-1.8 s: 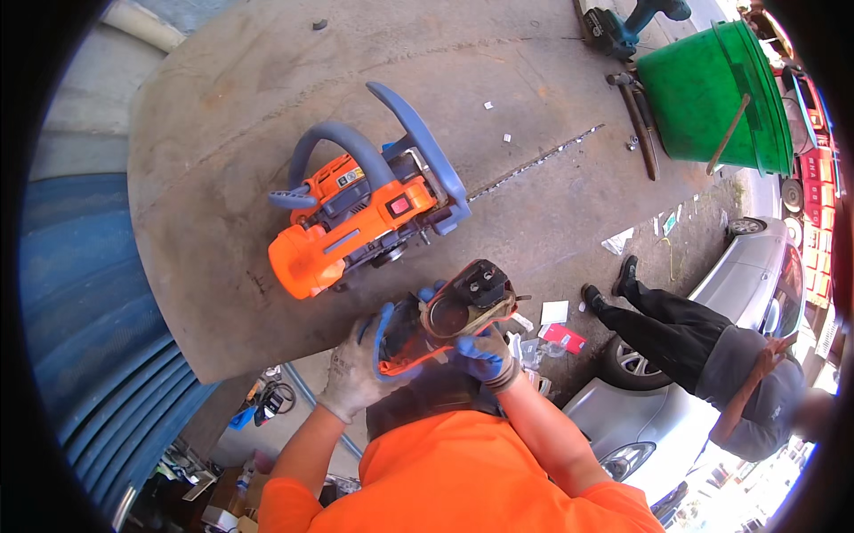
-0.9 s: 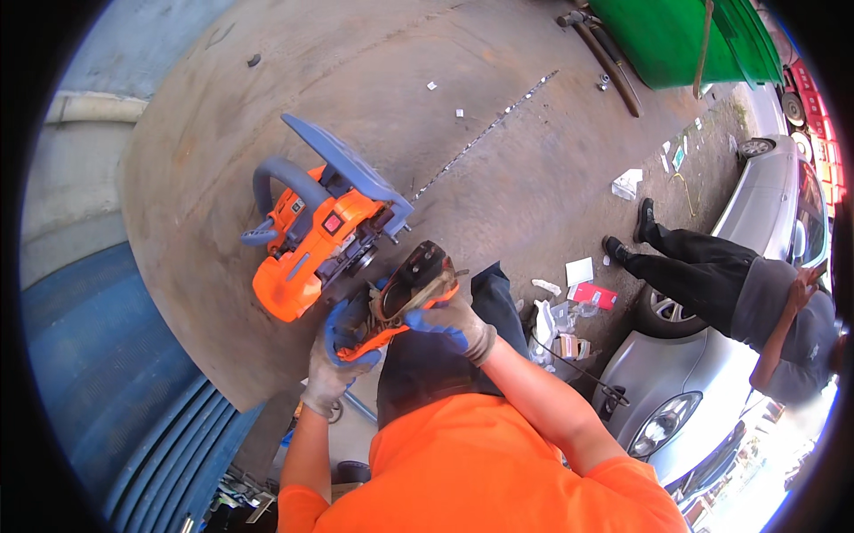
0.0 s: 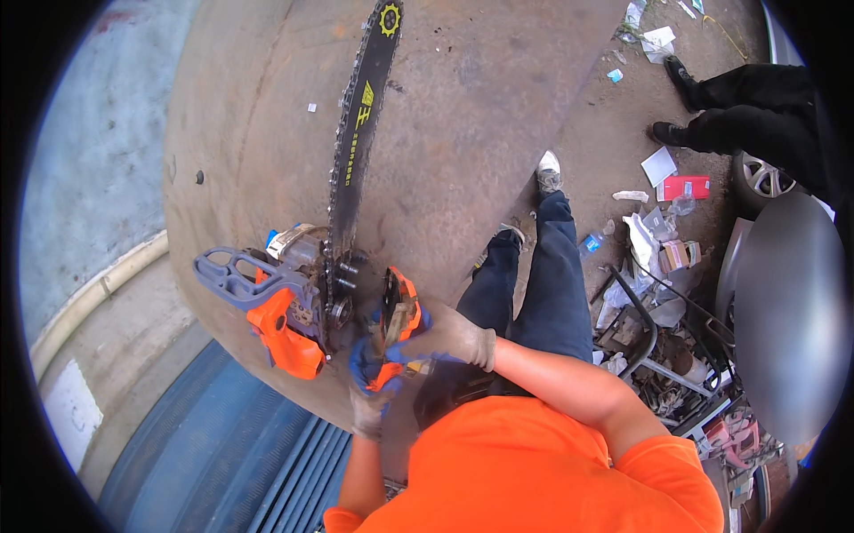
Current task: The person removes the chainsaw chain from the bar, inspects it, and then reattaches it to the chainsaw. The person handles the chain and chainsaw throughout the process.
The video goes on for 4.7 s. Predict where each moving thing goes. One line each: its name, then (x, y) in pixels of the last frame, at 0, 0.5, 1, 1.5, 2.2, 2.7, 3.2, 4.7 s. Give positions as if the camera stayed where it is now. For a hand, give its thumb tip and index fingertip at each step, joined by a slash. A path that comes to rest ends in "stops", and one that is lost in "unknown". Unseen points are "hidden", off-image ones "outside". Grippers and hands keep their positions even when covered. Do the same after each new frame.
orange chainsaw side cover: (395, 322) (401, 317) (535, 49) outside outside stops
chainsaw chain: (342, 133) (342, 133) (342, 133) (342, 133) (364, 206) (372, 205) (412, 140) (307, 485)
left hand: (399, 379)/(367, 341) (408, 377)/(376, 339) (401, 376)/(354, 341) (323, 322)/(279, 320) (297, 328)/(274, 321) (301, 335)/(233, 341) (417, 175)/(399, 164) (312, 417)/(282, 425)
right hand: (397, 352)/(385, 323) (403, 344)/(389, 314) (497, 1)/(523, 18) (443, 1)/outside (459, 112)/(431, 106) (487, 89)/(455, 83) (494, 82)/(467, 74) (394, 450)/(333, 462)

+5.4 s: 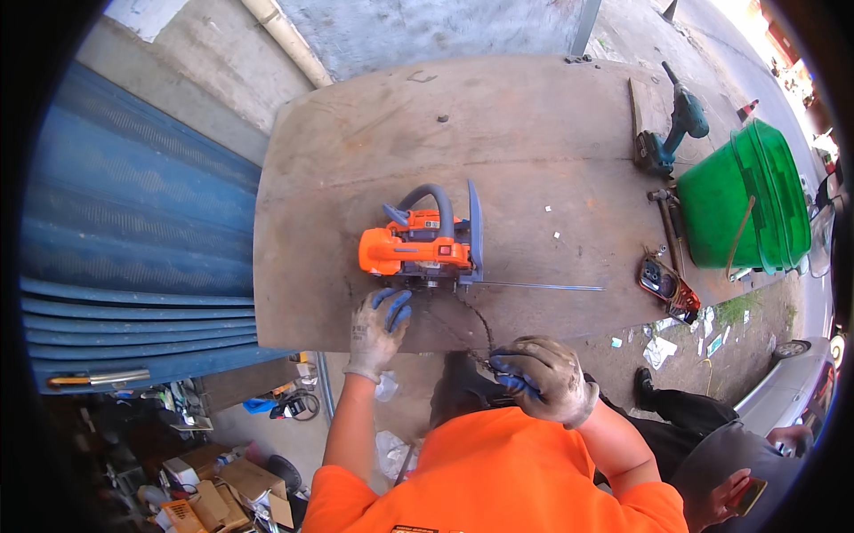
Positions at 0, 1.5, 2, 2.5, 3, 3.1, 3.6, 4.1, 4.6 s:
chainsaw chain: (460, 320) (466, 304) (446, 312) (471, 338) (496, 343) (485, 339) (487, 299) (523, 287) (482, 286)
left hand: (407, 318)/(404, 298) (379, 317)/(380, 294) (377, 311)/(375, 297) (417, 308)/(410, 293) (457, 302)/(461, 290) (453, 299)/(455, 289) (469, 292)/(467, 279) (464, 281)/(470, 276) (473, 271)/(473, 260)
right hand: (512, 383)/(500, 360) (538, 359)/(534, 340) (479, 389)/(470, 373) (575, 367)/(574, 349) (572, 349)/(571, 343) (559, 343)/(559, 336) (589, 309)/(588, 278) (615, 277)/(609, 264) (448, 293)/(455, 273)

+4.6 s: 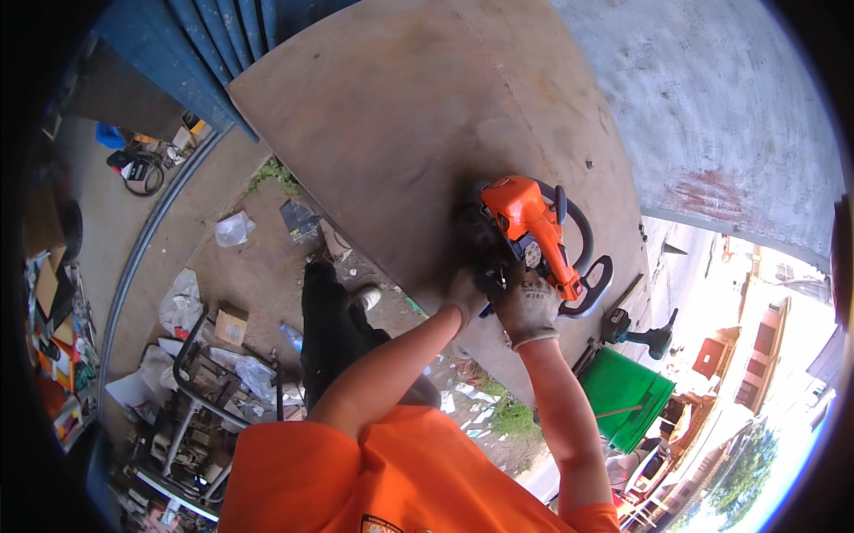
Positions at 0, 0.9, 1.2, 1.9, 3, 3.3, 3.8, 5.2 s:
orange and blue chainsaw: (531, 237) (516, 230) (521, 227) (535, 231) (535, 220) (524, 230) (543, 256) (550, 222)
chainsaw chain: (491, 288) (515, 308) (516, 308) (510, 289) (516, 295) (501, 298) (512, 289) (641, 357)
left hand: (500, 272)/(502, 262) (508, 260)/(504, 246) (512, 259)/(505, 243) (513, 264)/(506, 239) (516, 276)/(516, 261) (490, 296)/(487, 278) (517, 235)/(546, 218) (568, 211)/(574, 186)
right hand: (494, 280)/(511, 271) (516, 238)/(515, 224) (517, 227)/(514, 217) (547, 241)/(547, 235) (528, 260)/(520, 253) (515, 264)/(505, 251) (487, 306)/(491, 290) (655, 380)/(654, 367)

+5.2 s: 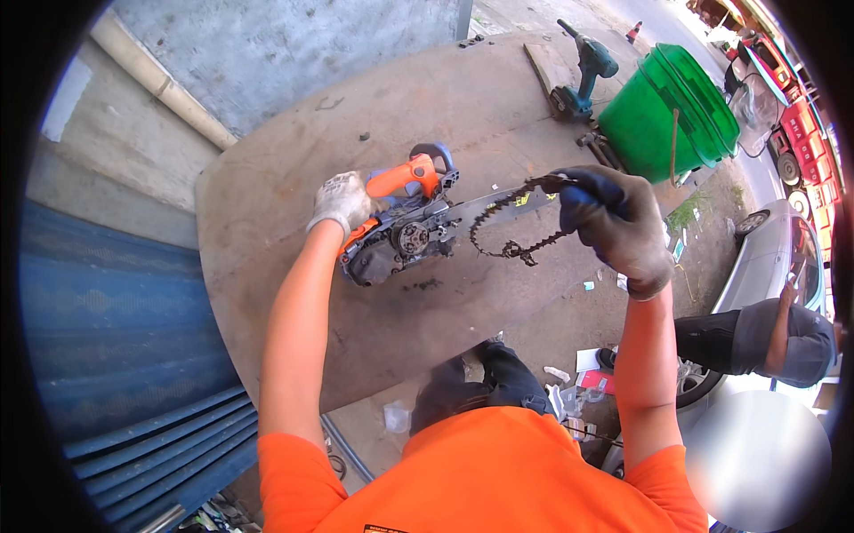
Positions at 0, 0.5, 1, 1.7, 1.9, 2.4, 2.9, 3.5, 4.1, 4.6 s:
orange and blue chainsaw: (398, 220) (409, 253) (402, 268) stops
chainsaw chain: (514, 220) (580, 246) (616, 293) (454, 371) (432, 390) (411, 383) (424, 363) (442, 345) (488, 343) (509, 323)
left hand: (382, 208)/(364, 189) (400, 274)/(372, 247) (478, 316)/(449, 262) (505, 382)/(499, 361) (455, 389)/(454, 373) (440, 382)/(441, 368) (461, 384)/(459, 374) (443, 377)/(446, 370) (494, 321)/(485, 313) (472, 317)/(478, 311)
right hand: (565, 196)/(551, 183) (638, 220)/(617, 207) (648, 270)/(623, 254) (431, 355)/(421, 340) (431, 358)/(418, 338) (457, 358)/(451, 360) (479, 349)/(470, 348) (519, 325)/(509, 324) (538, 318)/(527, 316) (544, 331)/(539, 329)

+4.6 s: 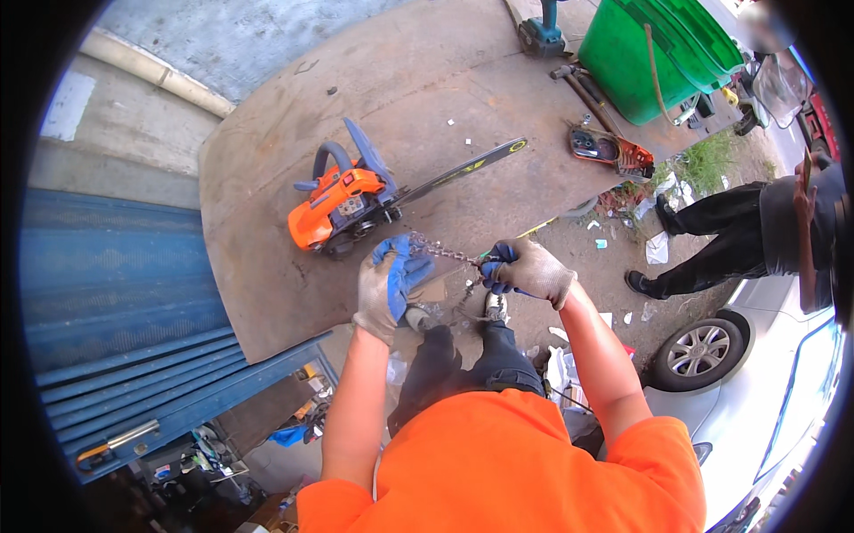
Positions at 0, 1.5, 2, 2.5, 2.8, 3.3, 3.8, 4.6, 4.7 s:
chainsaw chain: (447, 256) (406, 269) (449, 306) (460, 320) (463, 325) (472, 328) (472, 328) (496, 322) (498, 319)
left hand: (401, 247)/(413, 242) (209, 286)/(231, 266) (237, 340)/(255, 322) (254, 357)/(274, 343) (260, 361)/(279, 345) (265, 364)/(283, 346) (272, 363)/(291, 347) (360, 383)/(349, 350) (360, 384)/(351, 356)
right hand: (488, 268)/(487, 267) (565, 238)/(550, 239) (641, 241)/(620, 241) (654, 241)/(637, 237) (659, 243)/(643, 239) (663, 247)/(647, 240) (664, 246)/(648, 240) (684, 258)/(673, 248) (688, 262)/(682, 250)

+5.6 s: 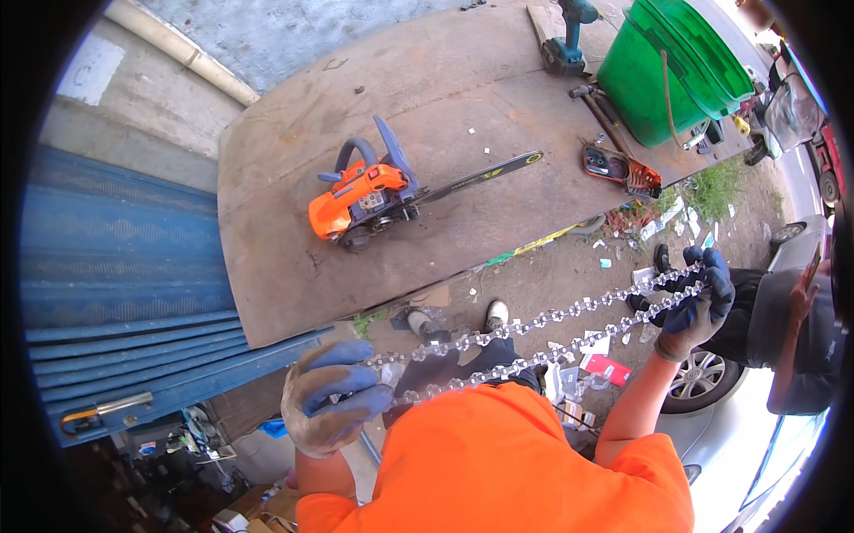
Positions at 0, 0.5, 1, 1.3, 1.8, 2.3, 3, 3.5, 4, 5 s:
chainsaw chain: (536, 341) (544, 337) (544, 336) (541, 333) (539, 336) (545, 328) (544, 332) (543, 335) (547, 334) (553, 334)
left hand: (388, 405)/(380, 403) (393, 402)/(383, 404) (390, 399)/(381, 399) (382, 392)/(371, 389) (387, 389)/(370, 378) (385, 385)/(374, 370) (397, 392)/(380, 382) (399, 396)/(396, 388) (400, 395)/(402, 391) (413, 408)/(407, 402)

